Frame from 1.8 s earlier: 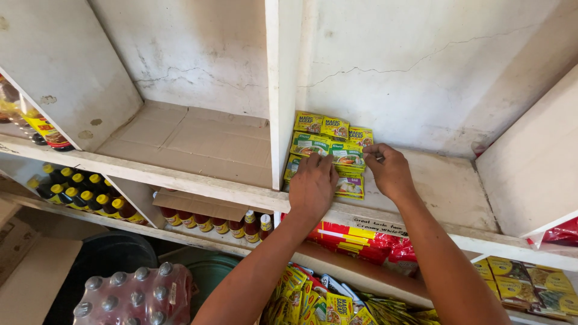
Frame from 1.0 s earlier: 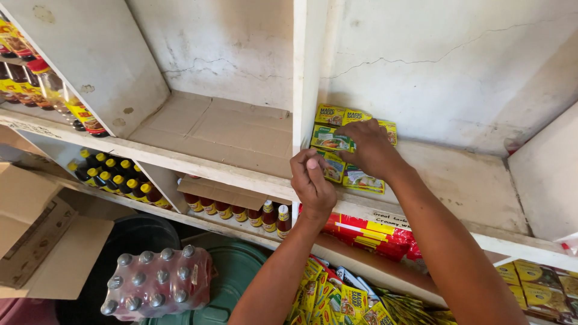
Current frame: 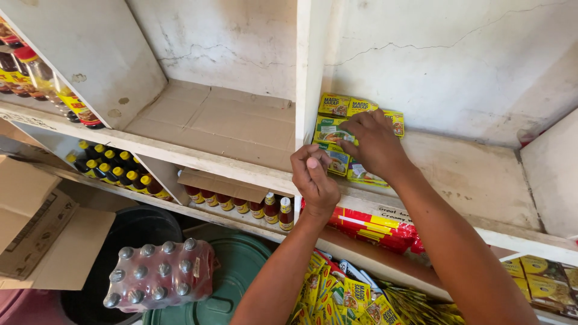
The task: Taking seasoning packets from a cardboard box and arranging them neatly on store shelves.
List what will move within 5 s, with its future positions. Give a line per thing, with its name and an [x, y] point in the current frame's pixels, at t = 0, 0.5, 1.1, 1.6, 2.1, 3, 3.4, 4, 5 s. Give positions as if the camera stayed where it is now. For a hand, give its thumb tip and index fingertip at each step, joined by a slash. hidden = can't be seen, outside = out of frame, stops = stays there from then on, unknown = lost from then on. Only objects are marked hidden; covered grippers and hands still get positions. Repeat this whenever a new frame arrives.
yellow-green Knorr seasoning packet: hidden hidden hidden hidden hidden outside outside outside [370, 310]
left hand: [313, 159]/[317, 147] [316, 159]/[319, 146] [318, 159]/[320, 147] [306, 165]/[313, 149] [309, 164]/[315, 149] [351, 182]/[357, 178] outside outside [363, 314]/[361, 309]
right hand: [342, 145]/[342, 129] [339, 144]/[343, 129] [340, 142]/[340, 127] [339, 167]/[336, 150] [337, 177]/[333, 158] [389, 272]/[387, 259] outside outside [382, 311]/[379, 311]

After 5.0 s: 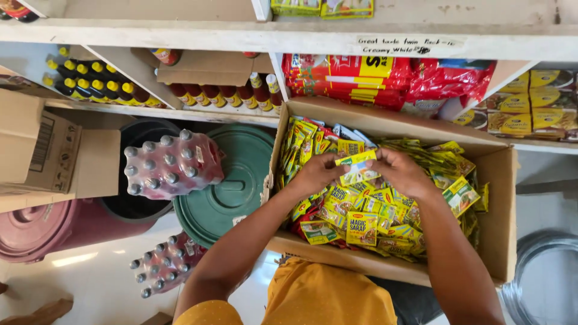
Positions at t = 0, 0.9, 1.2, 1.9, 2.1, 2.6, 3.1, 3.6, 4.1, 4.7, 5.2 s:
yellow-green Knorr seasoning packet: [358, 167] [406, 189] [385, 187] [380, 175] [376, 175] [384, 181] [376, 176] [363, 169] [352, 152] [330, 96] [271, 9]
left hand: [350, 170]/[349, 168] [345, 158]/[344, 158] [345, 154]/[344, 153] [359, 162]/[357, 160] [370, 175]/[370, 173] [355, 155]/[359, 162] [370, 179]/[370, 178] [358, 169]/[357, 170] [345, 158]/[342, 159] [318, 110]/[318, 104] [278, 49]/[277, 38]
right hand: [369, 166]/[367, 167] [405, 190]/[405, 194] [395, 187]/[404, 187] [393, 173]/[391, 175] [388, 181]/[383, 176] [394, 183]/[394, 191] [391, 168]/[393, 179] [385, 158]/[382, 165] [380, 153]/[375, 159] [362, 98]/[360, 105] [322, 5]/[327, 15]

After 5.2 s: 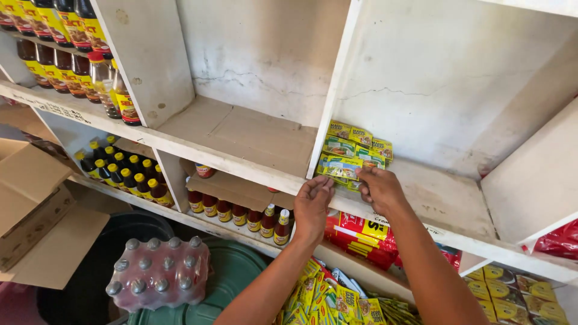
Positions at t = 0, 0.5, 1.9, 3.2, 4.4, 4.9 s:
left hand: [325, 187]/[325, 180] [332, 202]/[331, 181] outside/[336, 313] [368, 311]/[367, 301] [353, 286]/[353, 278] [354, 296]/[352, 284]
right hand: [357, 171]/[359, 176] [346, 166]/[355, 168] [414, 309]/[411, 310] [425, 310]/[426, 311] [379, 314]/[383, 295] outside/[374, 321]

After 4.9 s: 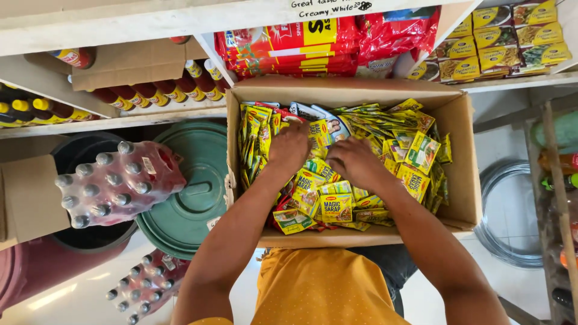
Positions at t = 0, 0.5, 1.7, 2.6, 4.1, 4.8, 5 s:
yellow Magic Sarap packet: [319, 135] [320, 134] [319, 140] [324, 135] outside outside outside
left hand: [308, 144]/[304, 133] [311, 155]/[307, 143] [314, 124]/[311, 125] [308, 115]/[309, 128] outside outside outside
right hand: [330, 165]/[330, 161] [337, 156]/[337, 150] [322, 120]/[330, 127] [333, 120]/[332, 129] outside outside outside

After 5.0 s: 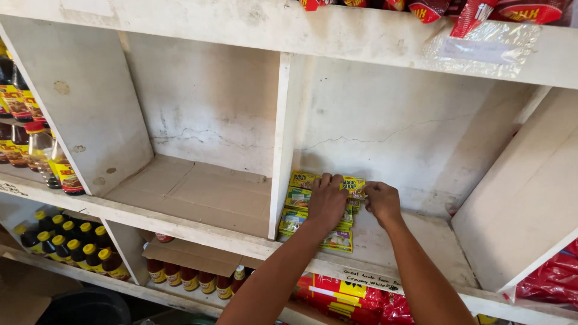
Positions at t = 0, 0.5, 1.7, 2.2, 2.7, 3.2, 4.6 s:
yellow Magic Sarap packet: [353, 188] [349, 192] [349, 195] [349, 196] [353, 201] stops
left hand: [344, 199]/[345, 197] [338, 194]/[339, 193] [332, 188]/[332, 187] [335, 189]/[334, 188] [359, 218]/[360, 217] outside outside
right hand: [365, 188]/[363, 188] [361, 190]/[361, 191] [362, 194]/[363, 194] [363, 194]/[363, 196] [379, 234]/[374, 230] outside outside

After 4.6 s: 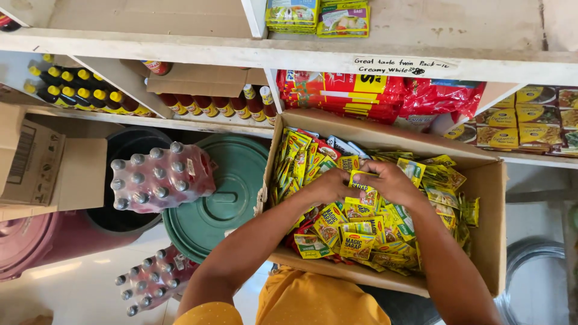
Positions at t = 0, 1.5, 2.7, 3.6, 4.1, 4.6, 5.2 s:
yellow Magic Sarap packet: [363, 188] [357, 163] [363, 35] outside outside stops
left hand: [364, 195]/[354, 195] [345, 165]/[343, 165] [335, 45]/[336, 37] outside outside outside outside
right hand: [356, 179]/[359, 181] [368, 168]/[367, 169] [384, 41]/[385, 31] outside outside outside outside

